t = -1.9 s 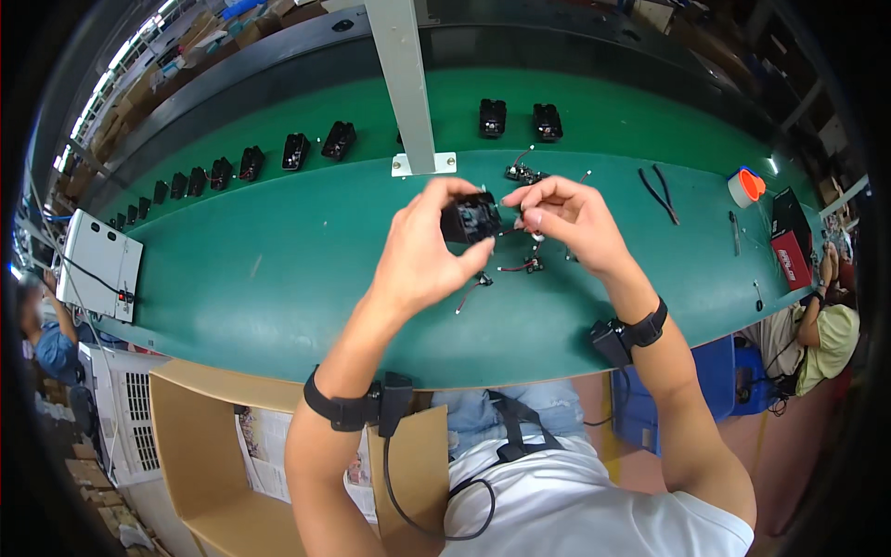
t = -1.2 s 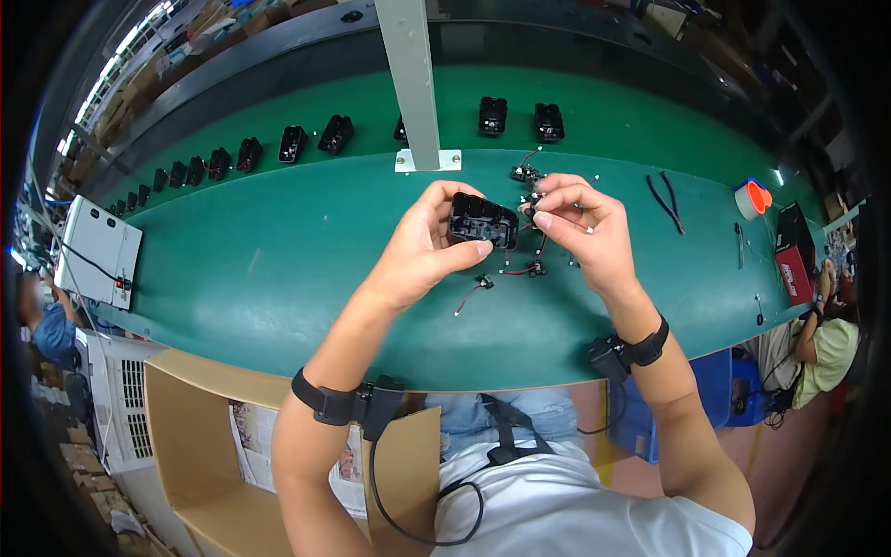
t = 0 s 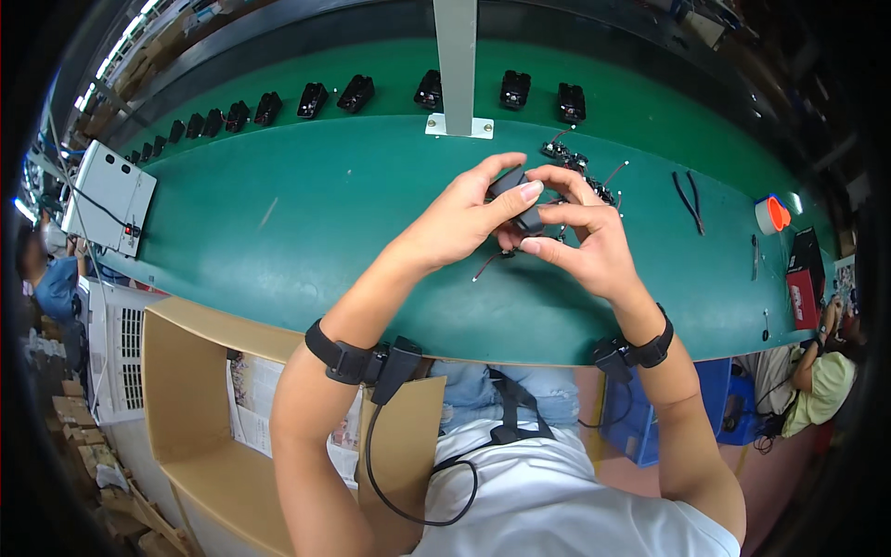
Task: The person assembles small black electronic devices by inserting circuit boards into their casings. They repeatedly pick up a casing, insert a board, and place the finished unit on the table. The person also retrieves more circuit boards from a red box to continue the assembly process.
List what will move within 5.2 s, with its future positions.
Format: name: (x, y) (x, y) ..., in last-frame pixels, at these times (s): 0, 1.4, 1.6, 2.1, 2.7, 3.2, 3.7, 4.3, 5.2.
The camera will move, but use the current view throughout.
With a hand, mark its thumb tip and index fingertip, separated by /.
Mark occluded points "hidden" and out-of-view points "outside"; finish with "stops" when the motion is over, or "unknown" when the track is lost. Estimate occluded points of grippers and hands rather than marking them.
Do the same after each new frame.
black plastic casing: (517, 199) (585, 86) (596, 102) (605, 94) stops
black plastic casing: hidden hidden hidden (186, 361) (405, 247) (495, 183) (511, 217) (498, 204) (551, 200)
small circuit board with wire: hidden (502, 194) (502, 194) (502, 194) (505, 195) (540, 193) (547, 207) (531, 227) (574, 185)
left hand: (534, 187)/(528, 169) (250, 344)/(221, 344) (252, 331)/(225, 325) (191, 344)/(182, 355) (408, 275)/(423, 226) (525, 200)/(482, 170) (514, 246)/(511, 181) (500, 210)/(503, 204) (546, 230)/(522, 185)
right hand: (527, 253)/(527, 222) (592, 113)/(588, 97) (608, 132)/(598, 113) (587, 158)/(584, 138) (512, 207)/(507, 190) (542, 168)/(541, 163) (550, 198)/(545, 193) (545, 229)/(545, 214) (576, 190)/(585, 192)

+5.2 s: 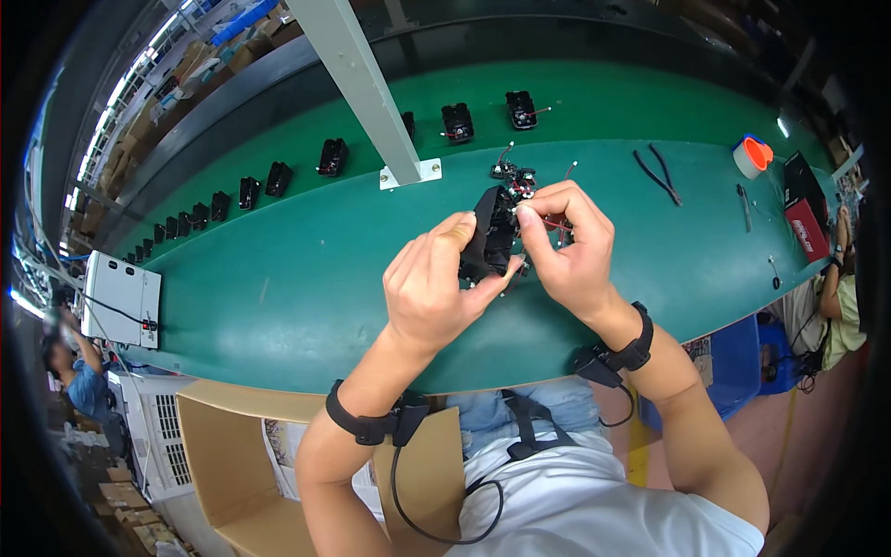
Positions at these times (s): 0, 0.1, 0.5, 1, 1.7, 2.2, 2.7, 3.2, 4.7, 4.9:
black plastic casing: (489, 235) (493, 241) (500, 244) (463, 261) (429, 284) (493, 157) (573, 110) (518, 128) stops
black plastic casing: (442, 264) (442, 264) (442, 264) (442, 264) (442, 264) (442, 264) (442, 252) (425, 244) (436, 267) (432, 272)
small circuit board with wire: hidden hidden hidden hidden hidden (480, 231) (480, 231) (483, 222) (471, 274) (473, 270)
left hand: (505, 257)/(465, 226) (508, 259)/(468, 228) (514, 260)/(479, 228) (473, 236)/(474, 225) (459, 202)/(475, 233) (455, 220)/(430, 195) (452, 272)/(450, 222) (443, 255)/(447, 208) (425, 195)/(453, 231) (434, 200)/(456, 232)
right hand: (522, 213)/(531, 212) (520, 214)/(530, 213) (514, 219)/(520, 225) (504, 276)/(493, 239) (500, 272)/(487, 267) (537, 183)/(526, 153) (596, 124)/(581, 102) (490, 224)/(484, 214) (490, 266)/(488, 256) (491, 266)/(490, 257)

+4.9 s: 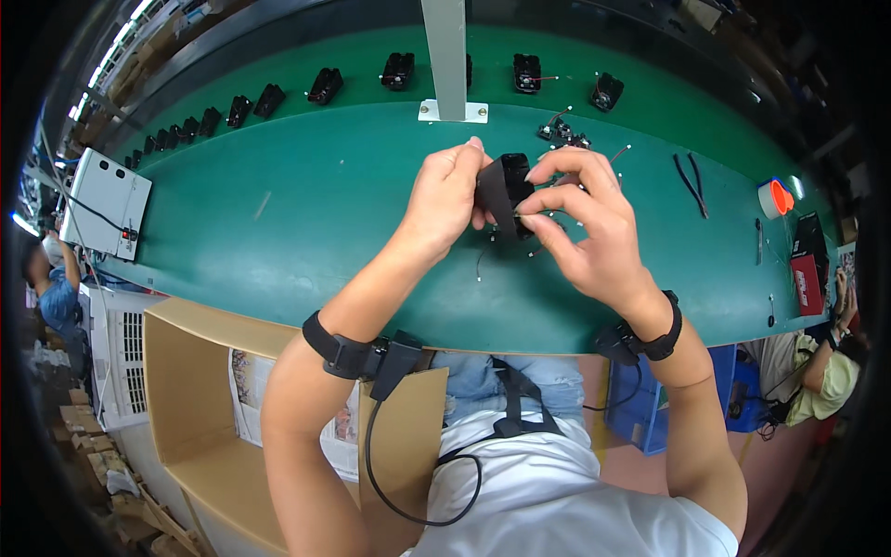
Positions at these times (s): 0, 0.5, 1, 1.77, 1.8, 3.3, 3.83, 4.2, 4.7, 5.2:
black plastic casing: (505, 196) (495, 195) (487, 237) (672, 101) (643, 91) stops
black plastic casing: hidden hidden hidden hidden hidden (472, 170) (513, 215) (499, 246) (537, 211) (545, 208)
small circuit board with wire: (492, 238) (492, 238) (492, 238) (492, 238) (492, 238) (530, 212) (542, 219) (524, 249) (567, 193) (578, 188)
left hand: (481, 139)/(495, 178) (471, 156)/(496, 191) (482, 156)/(473, 204) (369, 435)/(347, 408) (373, 436)/(352, 410) (473, 141)/(490, 145) (517, 198)/(529, 193) (513, 201)/(528, 220) (550, 249)/(549, 171) (556, 255)/(546, 165)
right hand: (531, 220)/(534, 209) (525, 245)/(517, 212) (559, 200)/(527, 206) (652, 123)/(652, 95) (650, 122)/(652, 92) (529, 214)/(525, 205) (547, 225)/(551, 215) (536, 246)/(539, 238) (567, 203)/(577, 201) (570, 199)/(576, 196)

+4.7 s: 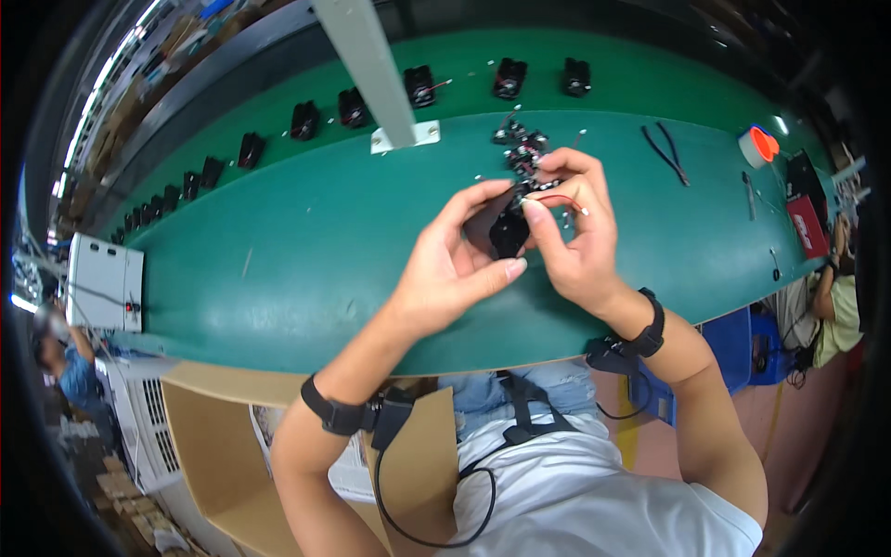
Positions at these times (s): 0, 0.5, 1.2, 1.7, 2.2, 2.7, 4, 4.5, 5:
black plastic casing: (497, 227) (506, 221) (508, 222) (488, 224) (476, 245) (479, 245) (618, 76) (596, 88) (585, 84)
left hand: (516, 264)/(505, 182) (525, 267)/(501, 175) (513, 258)/(497, 177) (485, 219)/(497, 212) (459, 202)/(498, 217) (481, 211)/(493, 243) (472, 202)/(454, 236) (249, 256)/(260, 250) (382, 432)/(354, 442)
right hand: (529, 211)/(539, 207) (532, 205)/(539, 201) (524, 210)/(526, 205) (517, 226)/(505, 206) (503, 279)/(493, 262) (514, 263)/(519, 258) (619, 101)/(617, 84) (604, 99)/(596, 77) (552, 315)/(550, 312)

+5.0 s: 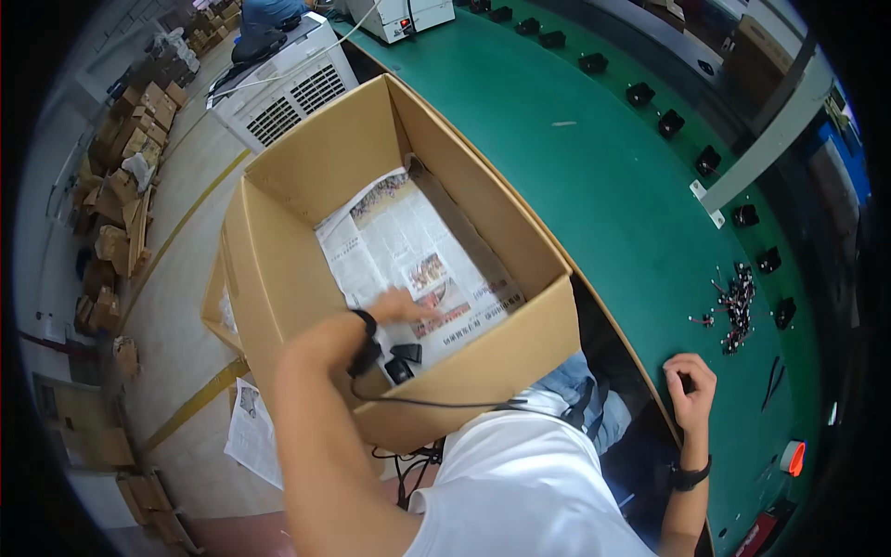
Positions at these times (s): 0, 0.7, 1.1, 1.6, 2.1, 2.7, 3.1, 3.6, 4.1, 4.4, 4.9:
black plastic casing: (406, 352) (406, 352) (404, 357) (562, 169) (726, 304) (782, 365) (829, 348) (828, 355) (840, 348) (820, 363) (820, 342)
black plastic casing: (398, 370) (398, 370) (415, 388) (529, 193) (672, 236) stops
small circuit board with wire: hidden hidden hidden hidden (703, 350) (765, 380) (793, 373) (783, 396) hidden hidden hidden
left hand: (440, 317)/(404, 298) (401, 314)/(375, 326) (421, 352)/(393, 378) (522, 223)/(520, 179) (660, 322)/(693, 284) (729, 396)/(726, 360) (779, 374)/(764, 349) (775, 378)/(761, 363) (776, 356)/(755, 353) (767, 362)/(734, 363) (771, 330)/(745, 347)
right hand: (671, 373)/(672, 370) (661, 413)/(662, 407) (654, 408)/(656, 402) (696, 372)/(696, 368) (701, 362)/(711, 360) (763, 389)/(765, 377) (790, 389)/(796, 378) (781, 404)/(791, 393) (778, 411)/(790, 378) (768, 409)/(762, 399) (775, 361)/(756, 357)

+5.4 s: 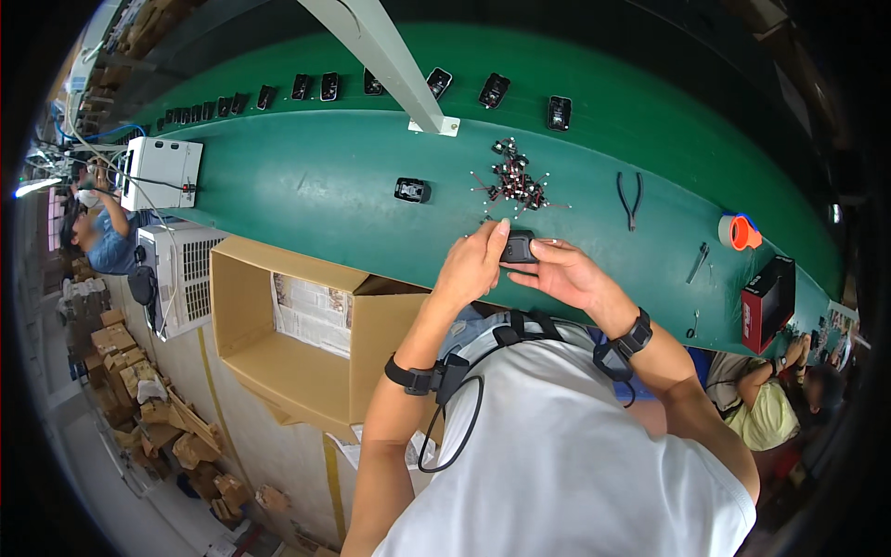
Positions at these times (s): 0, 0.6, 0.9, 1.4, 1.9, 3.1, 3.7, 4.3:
black plastic casing: (518, 248) (494, 244) (564, 135) (593, 114) stops
black plastic casing: (412, 189) (412, 189) (407, 191) (419, 224) (453, 268) (494, 248) (511, 249) (518, 240)
small circuit board with wire: (486, 223) (486, 223) (486, 223) (486, 223) (486, 225) (523, 239) (513, 260) (524, 248)
left hand: (505, 223)/(506, 244) (492, 223)/(493, 228) (445, 198)/(420, 173) (433, 219)/(412, 208) (460, 255)/(463, 262) (492, 220)/(498, 221) (494, 218)/(512, 211) (503, 217)/(507, 206)
right hand: (533, 242)/(513, 241) (526, 239)/(501, 248) (563, 163)/(567, 149) (581, 158)/(580, 147) (492, 237)/(489, 222) (530, 242)/(531, 236) (516, 263)/(523, 254) (530, 250)/(538, 246)

